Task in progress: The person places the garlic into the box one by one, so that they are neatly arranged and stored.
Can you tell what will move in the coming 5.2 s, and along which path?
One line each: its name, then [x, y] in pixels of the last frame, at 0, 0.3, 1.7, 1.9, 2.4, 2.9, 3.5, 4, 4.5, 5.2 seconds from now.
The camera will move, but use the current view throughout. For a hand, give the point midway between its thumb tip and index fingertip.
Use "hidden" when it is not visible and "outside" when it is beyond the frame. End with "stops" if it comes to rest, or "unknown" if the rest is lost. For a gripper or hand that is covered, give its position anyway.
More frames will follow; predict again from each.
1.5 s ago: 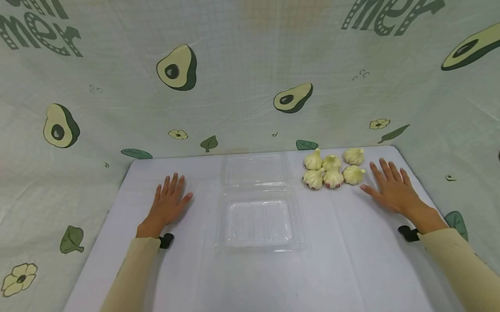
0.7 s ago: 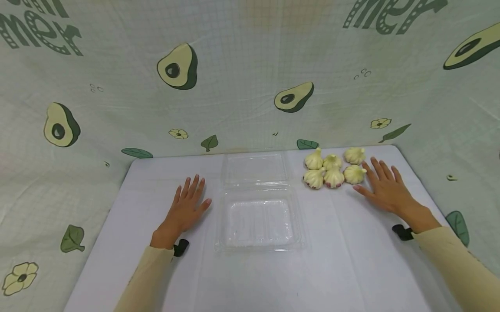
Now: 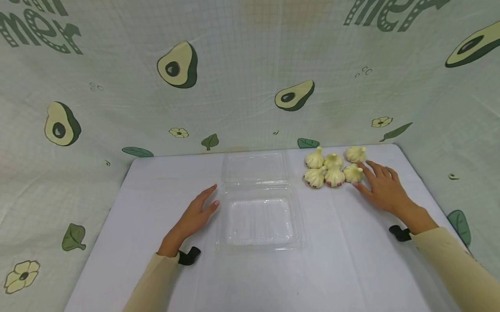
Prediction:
white garlic bulb: [353, 173] [353, 173] [354, 174] [357, 174] [363, 172] [334, 178] [298, 190] [277, 197] [259, 202] [244, 210]
right hand: [361, 175] [361, 176] [360, 175] [364, 175] [370, 174] [339, 181] [299, 194] [278, 200] [258, 206] [243, 214]

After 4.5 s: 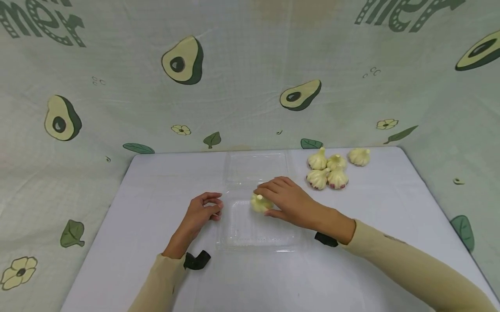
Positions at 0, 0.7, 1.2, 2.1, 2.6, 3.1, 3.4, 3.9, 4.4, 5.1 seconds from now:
white garlic bulb: [262, 203] [247, 210] [242, 212] stops
right hand: [261, 206] [246, 214] [243, 215] [260, 200] [312, 182] [348, 180] [348, 181] [345, 180] [344, 180] [347, 184]

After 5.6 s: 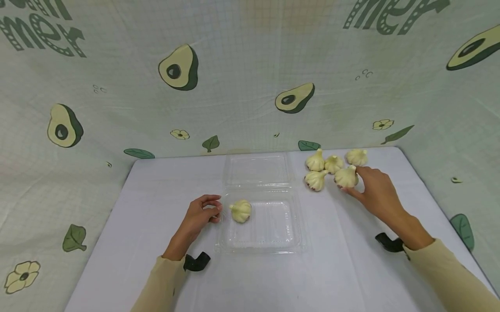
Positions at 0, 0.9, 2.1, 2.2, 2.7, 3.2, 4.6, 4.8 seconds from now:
white garlic bulb: [346, 177] [306, 195] [270, 210] [268, 210] [264, 211] [261, 212] [264, 208] [264, 208]
right hand: [354, 185] [310, 199] [272, 215] [270, 216] [266, 217] [263, 217] [276, 202] [293, 192]

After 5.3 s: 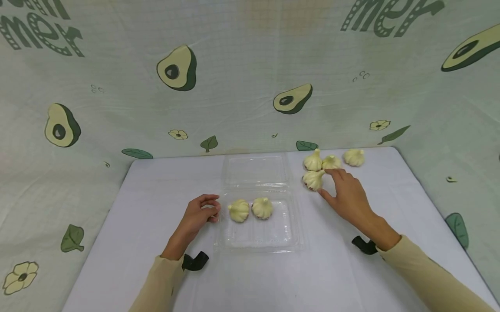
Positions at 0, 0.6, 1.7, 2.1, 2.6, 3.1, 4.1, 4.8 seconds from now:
white garlic bulb: [312, 180] [312, 180] [310, 181] [313, 180] [311, 181] [304, 182] [279, 205] [278, 207]
right hand: [327, 183] [324, 182] [317, 183] [321, 183] [319, 182] [311, 184] [284, 208] [283, 211]

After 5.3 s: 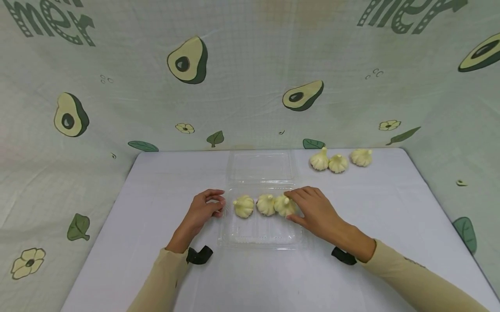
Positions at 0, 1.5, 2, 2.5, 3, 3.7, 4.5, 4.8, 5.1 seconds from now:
right hand: [289, 208] [288, 210] [287, 210] [286, 210] [287, 209] [289, 207] [323, 187] [347, 177] [369, 169]

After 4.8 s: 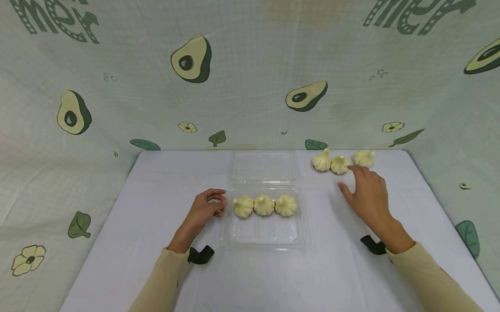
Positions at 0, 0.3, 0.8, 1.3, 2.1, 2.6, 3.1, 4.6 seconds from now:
white garlic bulb: [364, 159] [364, 159] [364, 159] [364, 159] [365, 159] [370, 163] [355, 169] [278, 207]
right hand: [350, 178] [372, 170] [378, 163] [374, 160] [369, 158] [373, 163] [357, 170] [275, 211]

